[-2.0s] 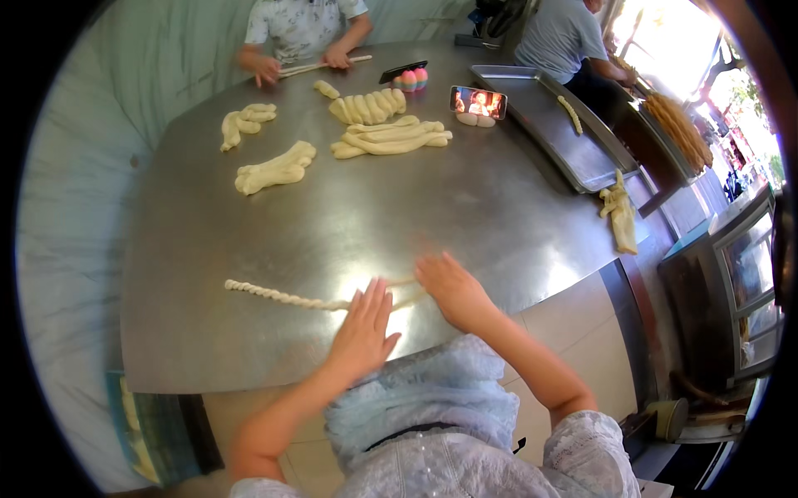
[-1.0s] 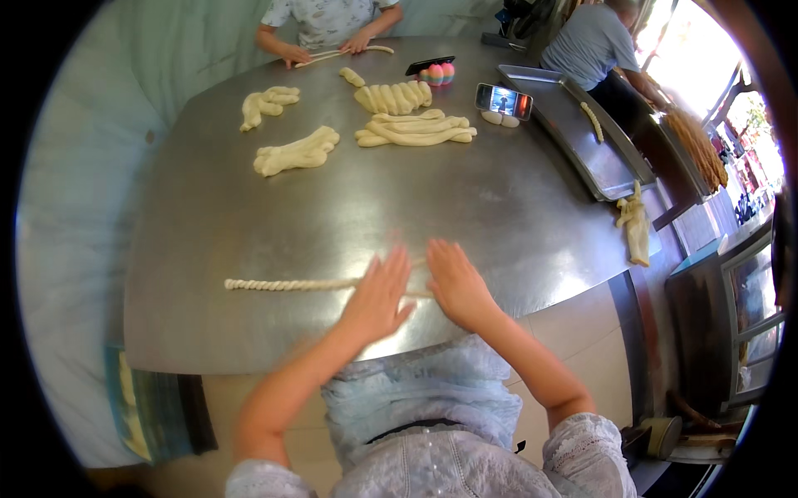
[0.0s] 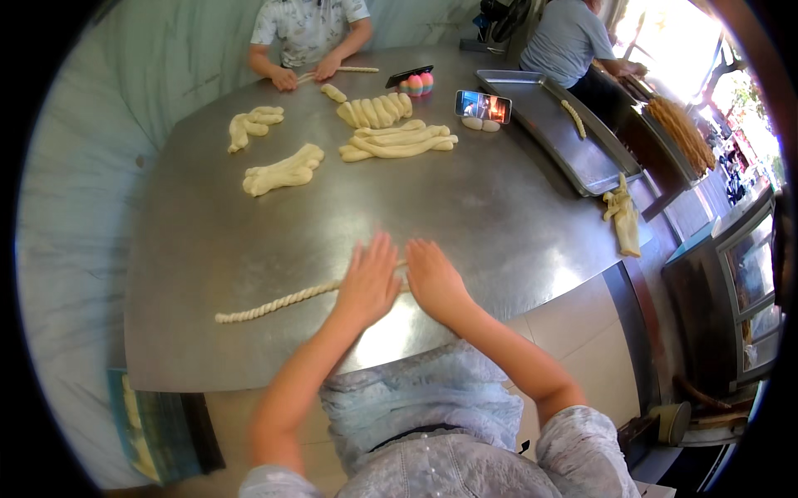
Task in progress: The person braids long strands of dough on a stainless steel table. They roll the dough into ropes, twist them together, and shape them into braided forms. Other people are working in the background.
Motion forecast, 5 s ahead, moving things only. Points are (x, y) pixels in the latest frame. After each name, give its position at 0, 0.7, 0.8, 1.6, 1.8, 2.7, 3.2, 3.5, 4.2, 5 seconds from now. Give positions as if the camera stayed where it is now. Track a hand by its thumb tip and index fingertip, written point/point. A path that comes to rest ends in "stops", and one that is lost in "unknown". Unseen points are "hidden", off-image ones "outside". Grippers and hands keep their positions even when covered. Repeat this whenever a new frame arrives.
long twisted dough rope: (317, 291) (319, 314) (319, 318) (308, 295) (314, 311) (315, 311) (314, 290) (316, 311) (309, 295) (308, 301)
left hand: (396, 281)/(393, 247) (406, 336)/(406, 299) (406, 321)/(399, 291) (404, 254)/(391, 225) (419, 325)/(408, 281) (416, 324)/(406, 277) (415, 266)/(399, 227) (419, 295)/(399, 258) (417, 261)/(400, 225) (225, 326)/(222, 312)
right hand: (412, 268)/(409, 254) (428, 311)/(420, 291) (424, 307)/(416, 286) (409, 258)/(407, 240) (424, 306)/(414, 289) (422, 309)/(414, 292) (411, 263)/(406, 255) (415, 279)/(411, 274) (413, 254)/(410, 248) (419, 259)/(415, 247)

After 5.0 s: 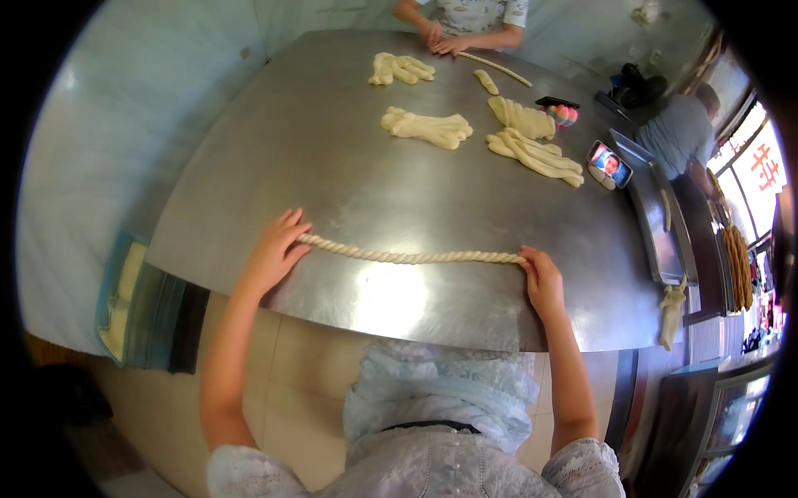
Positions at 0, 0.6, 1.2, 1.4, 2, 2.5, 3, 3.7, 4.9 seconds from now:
long twisted dough rope: (409, 259) (422, 281) (489, 201) (504, 203) (478, 221) (475, 222) (452, 259) (449, 261) (480, 206)
left hand: (303, 244)/(306, 229) (225, 244)/(221, 242) (384, 194)/(382, 186) (391, 200)/(378, 182) (352, 220)/(348, 206) (375, 295)/(369, 268) (350, 260)/(351, 245) (334, 223)/(339, 219) (372, 297)/(362, 284)
right hand: (522, 267)/(523, 256) (594, 302)/(595, 295) (565, 284)/(591, 276) (591, 260)/(607, 252) (546, 316)/(559, 296) (570, 282)/(571, 278) (535, 255)/(541, 241) (548, 269)/(543, 250) (554, 272)/(559, 266)

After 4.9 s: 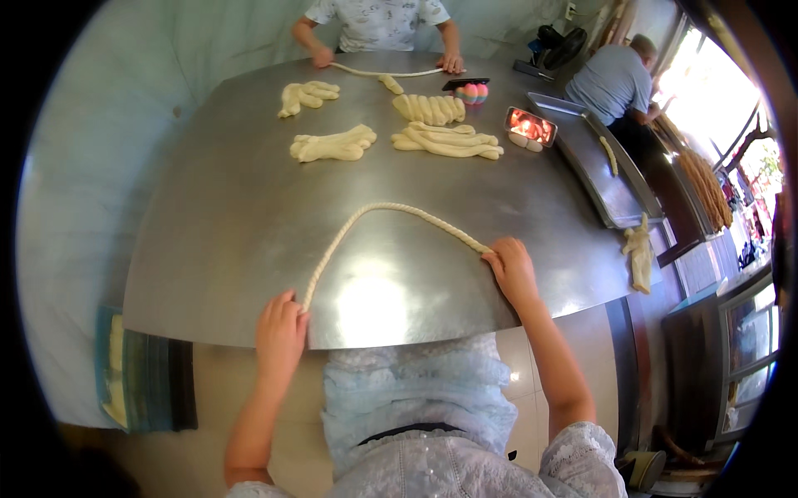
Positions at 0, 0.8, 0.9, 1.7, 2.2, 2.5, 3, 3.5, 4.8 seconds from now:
long twisted dough rope: (387, 205) (428, 214) (443, 123) (424, 179) (419, 192) (409, 209) (405, 219) (402, 237) (442, 230)
left hand: (308, 315)/(296, 305) (208, 252)/(209, 249) (271, 263)/(269, 254) (249, 253)/(246, 241) (248, 233)/(241, 220) (270, 313)/(266, 294) (228, 246)/(225, 245) (221, 339)/(221, 339) (228, 182)/(228, 164)
right hand: (486, 250)/(491, 242) (618, 272)/(624, 266) (540, 297)/(548, 281) (542, 251)/(543, 234) (562, 234)/(578, 225) (544, 269)/(546, 253) (554, 261)/(568, 247) (541, 270)/(543, 262) (591, 212)/(592, 210)

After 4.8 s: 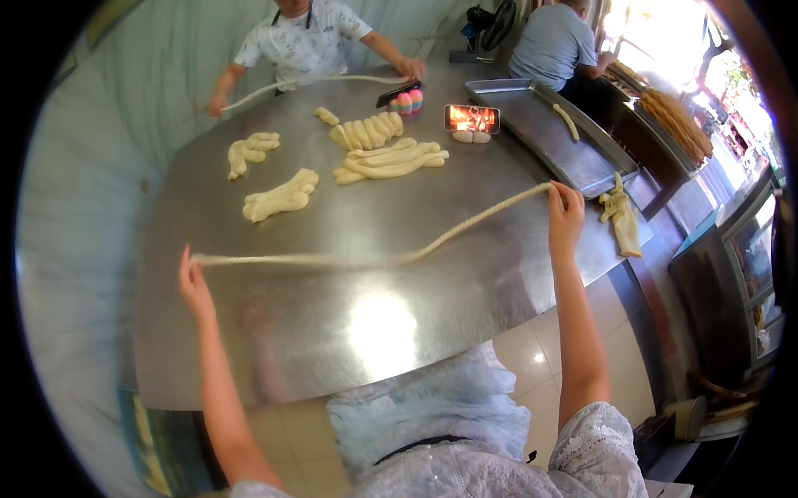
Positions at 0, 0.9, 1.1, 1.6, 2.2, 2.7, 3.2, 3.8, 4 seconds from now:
long twisted dough rope: (393, 260) (371, 234) (380, 246) (373, 240) (383, 174) (390, 203) (391, 221) (364, 261) (361, 259)
left hand: (194, 260)/(189, 244) (296, 359)/(278, 346) (289, 378)/(280, 378) (159, 345)/(155, 345) (248, 311)/(246, 310) (249, 342)/(248, 340) (222, 309)/(215, 300) (216, 330)/(211, 321) (232, 338)/(227, 333)
right hand: (552, 193)/(553, 191) (523, 254)/(525, 251) (511, 287)/(513, 285) (625, 225)/(631, 222) (529, 258)/(547, 240) (540, 256)/(542, 240) (573, 245)/(585, 230) (567, 267)/(566, 250) (569, 283)/(571, 265)

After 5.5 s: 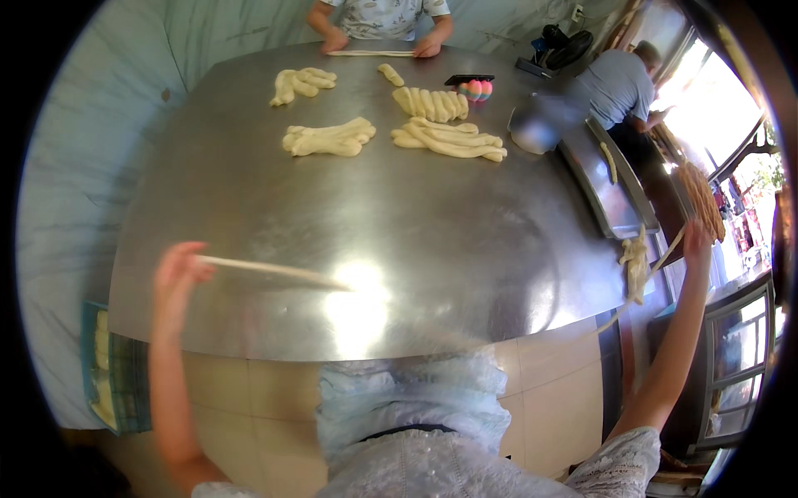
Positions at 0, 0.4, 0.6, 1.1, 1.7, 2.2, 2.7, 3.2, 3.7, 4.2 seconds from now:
long twisted dough rope: (455, 334) (489, 208) (384, 205) (388, 236) (367, 246) (357, 278) (308, 310) (354, 298) (440, 337) (452, 301)
left hand: (192, 267)/(196, 253) (317, 356)/(324, 335) (315, 335)/(321, 321) (316, 231)/(316, 225) (258, 223)/(260, 215) (262, 256)/(267, 248) (252, 279)/(259, 271) (268, 308)/(272, 295) (344, 366)/(344, 346) (427, 320)/(443, 284)
right hand: (693, 213)/(691, 206) (571, 226)/(572, 209) (461, 298)/(461, 296) (471, 243)/(475, 246) (496, 273)/(486, 260) (454, 357)/(447, 328) (375, 359)/(382, 338) (445, 314)/(444, 294) (513, 319)/(516, 308) (441, 319)/(437, 298)

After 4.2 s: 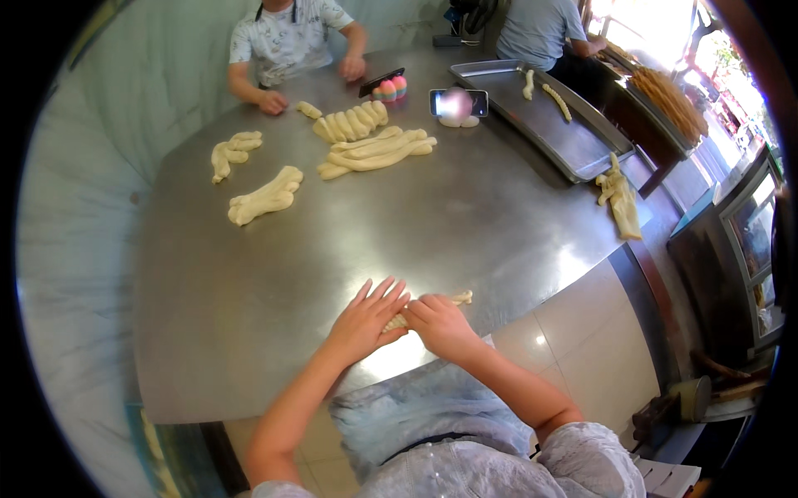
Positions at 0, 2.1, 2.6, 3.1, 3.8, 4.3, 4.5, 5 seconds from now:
long twisted dough rope: (409, 316) (540, 92) stops
plain dough strip: hidden (371, 303) (376, 300) (377, 305) (379, 290) (383, 296) (378, 260) (371, 264)
left hand: (402, 337)/(406, 298) (370, 327)/(356, 293) (350, 321)/(349, 307) (393, 311)/(374, 279) (371, 262)/(342, 244) (382, 315)/(348, 283) (352, 258)/(330, 235) (295, 270)/(270, 258)
right hand: (417, 332)/(405, 314) (389, 320)/(383, 285) (412, 300)/(405, 287) (377, 329)/(364, 298) (374, 270)/(380, 238) (396, 299)/(403, 267) (396, 237)/(407, 207) (434, 216)/(448, 189)

